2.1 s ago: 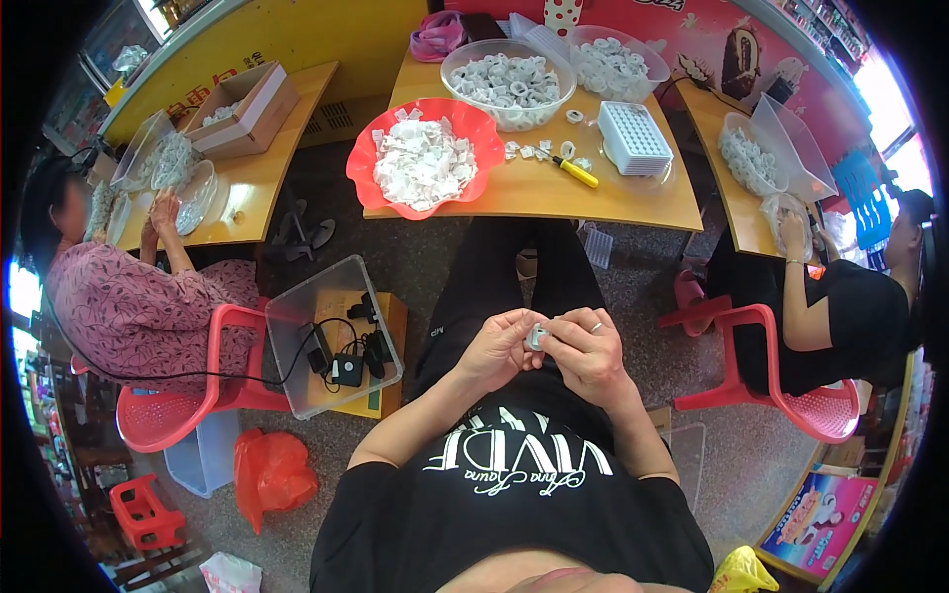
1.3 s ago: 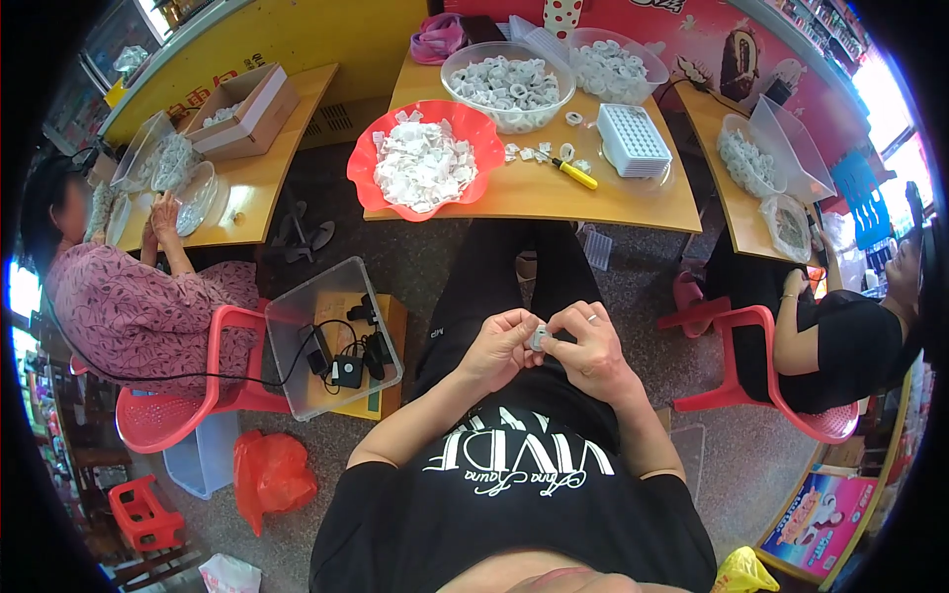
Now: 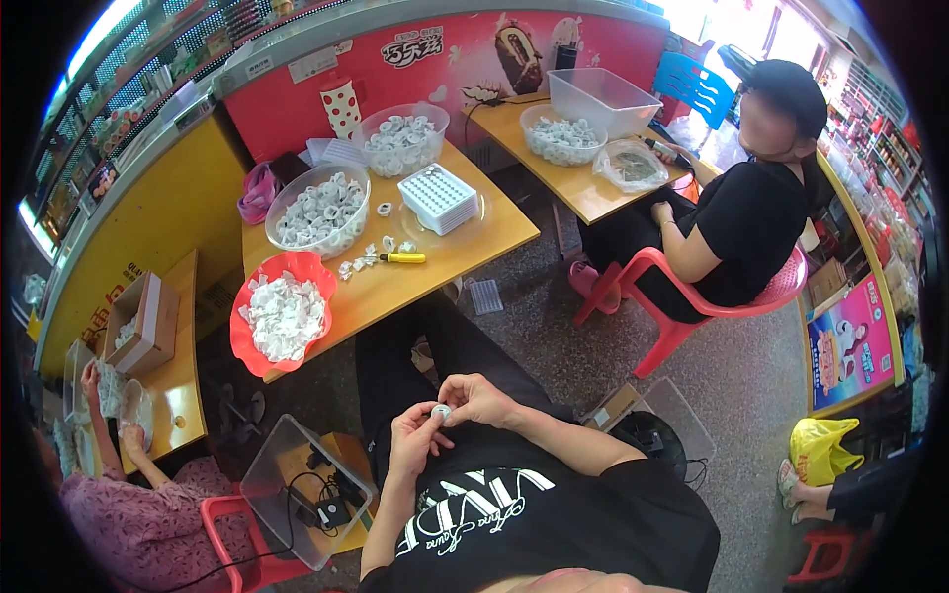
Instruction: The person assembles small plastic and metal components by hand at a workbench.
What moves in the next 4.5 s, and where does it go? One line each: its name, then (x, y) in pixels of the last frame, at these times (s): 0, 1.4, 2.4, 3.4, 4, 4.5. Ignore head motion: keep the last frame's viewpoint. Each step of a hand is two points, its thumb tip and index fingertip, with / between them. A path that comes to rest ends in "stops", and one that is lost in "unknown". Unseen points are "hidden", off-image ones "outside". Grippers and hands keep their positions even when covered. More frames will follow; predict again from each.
right hand: (446, 420)/(442, 404) (445, 399)/(443, 394) (456, 400)/(454, 398) (449, 398)/(444, 396) stops

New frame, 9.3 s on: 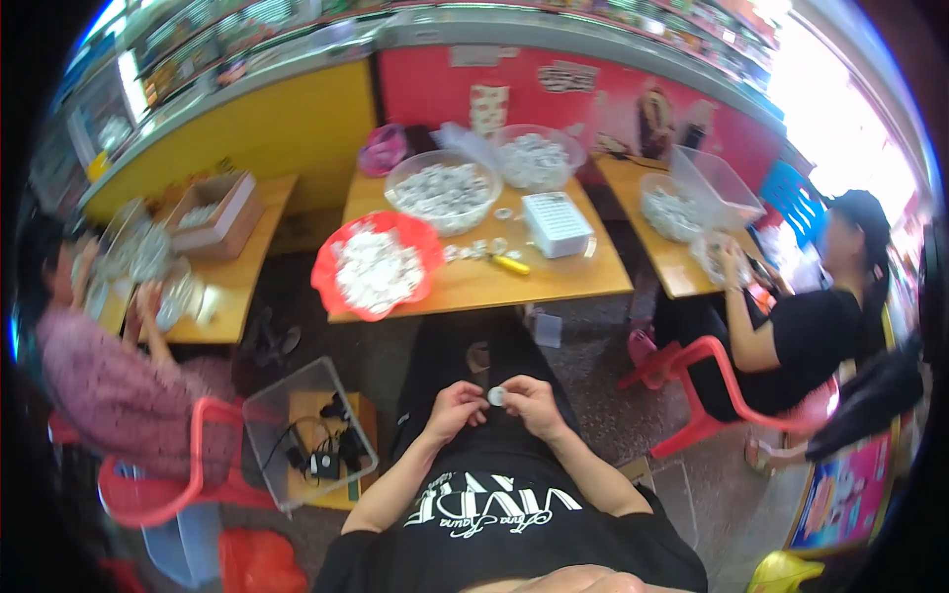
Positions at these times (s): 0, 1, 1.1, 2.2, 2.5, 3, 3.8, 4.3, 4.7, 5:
left hand: (482, 403)/(483, 393) (491, 401)/(495, 396) (486, 398)/(490, 393) (481, 396)/(486, 389) (483, 393)/(489, 388) (483, 397)/(488, 391) (487, 400)/(493, 394) (505, 421)/(508, 418) (495, 407)/(505, 401) (488, 390)/(497, 376)
right hand: (503, 398)/(500, 393) (492, 385)/(489, 381) (491, 389)/(490, 384) (486, 398)/(489, 392) (487, 395)/(491, 390) (486, 399)/(490, 396) (486, 400)/(491, 394) (489, 399)/(490, 391) (494, 390)/(494, 387) (526, 299)/(525, 299)

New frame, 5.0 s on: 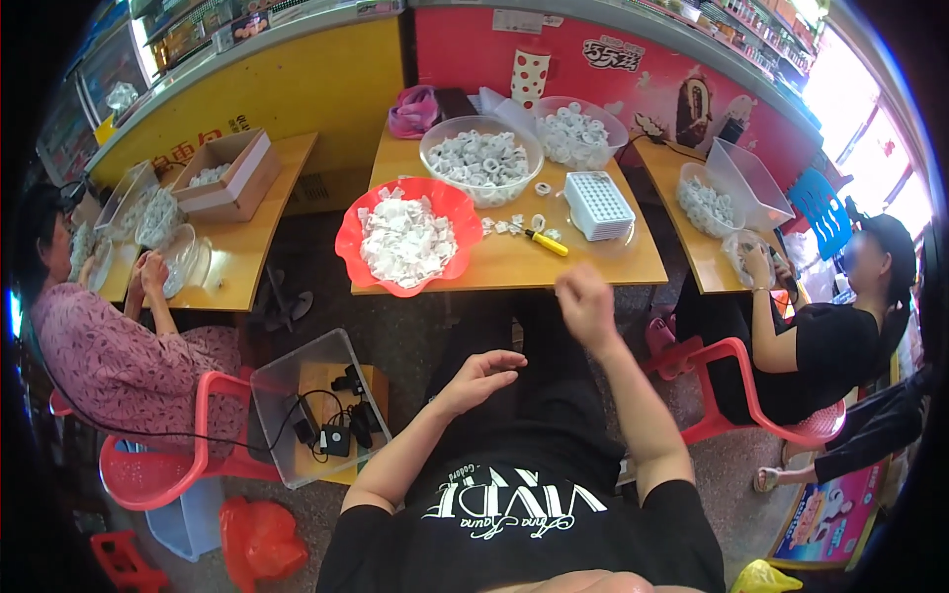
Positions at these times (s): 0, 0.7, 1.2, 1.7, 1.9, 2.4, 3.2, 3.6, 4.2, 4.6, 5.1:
white plastic ring housing: (538, 222) (546, 221) (526, 317) (513, 330) (506, 332) (515, 331) (523, 338) (524, 354) (513, 357) stops
left hand: (514, 376)/(524, 362) (501, 361)/(510, 345) (520, 326)/(520, 300) (497, 329)/(514, 317) (491, 332)/(507, 320) (502, 332)/(518, 322) (505, 332)/(528, 330) (508, 349)/(532, 346) (496, 352)/(517, 351) stops
right hand: (561, 283)/(561, 283) (553, 221)/(557, 222) (538, 322)/(535, 323) (617, 188)/(607, 178) (610, 184)/(599, 175) (611, 204)/(600, 196) (600, 204)/(601, 201) (540, 354)/(545, 347) (550, 350)/(545, 337) (619, 199)/(617, 195) (603, 219)/(606, 213)

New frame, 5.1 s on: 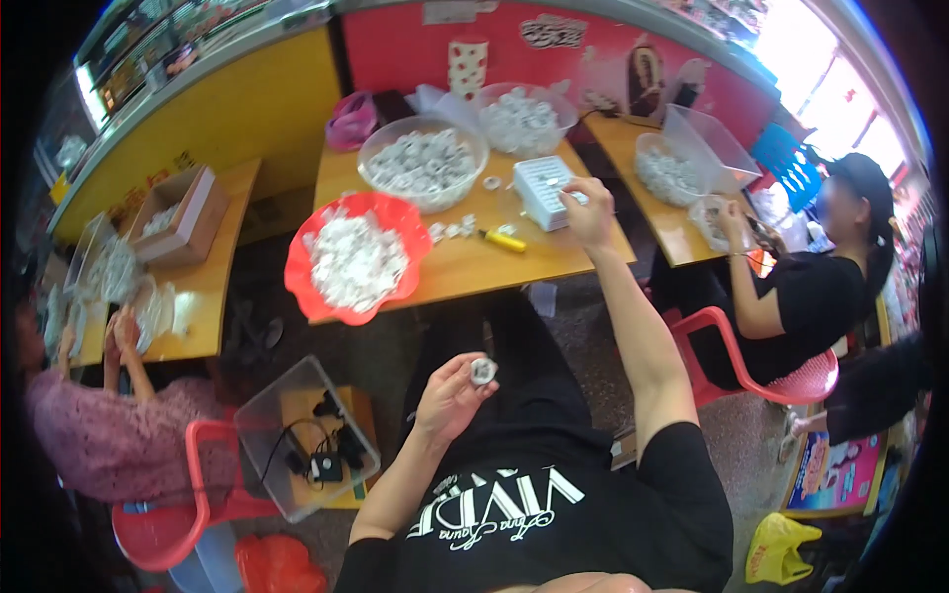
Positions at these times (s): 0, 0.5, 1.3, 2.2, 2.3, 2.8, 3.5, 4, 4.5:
white plastic ring housing: (482, 371) (498, 374) (494, 391) (493, 403) (496, 401) (489, 392) (487, 390) (468, 385) (467, 385)
left hand: (466, 365)/(482, 356) (482, 365)/(499, 362) (490, 383)/(499, 381) (491, 397)/(501, 398) (488, 395)/(501, 395) (477, 382)/(492, 381) (488, 389)/(496, 380) (474, 384)/(481, 383) (467, 382)/(478, 369)
right hand: (558, 204)/(561, 197) (512, 376)/(516, 370) (498, 392)/(502, 389) (501, 407)/(510, 397) (501, 406)/(513, 397) (495, 390)/(501, 389) (498, 386)/(498, 387) (483, 386)/(485, 386) (498, 241)/(500, 231)

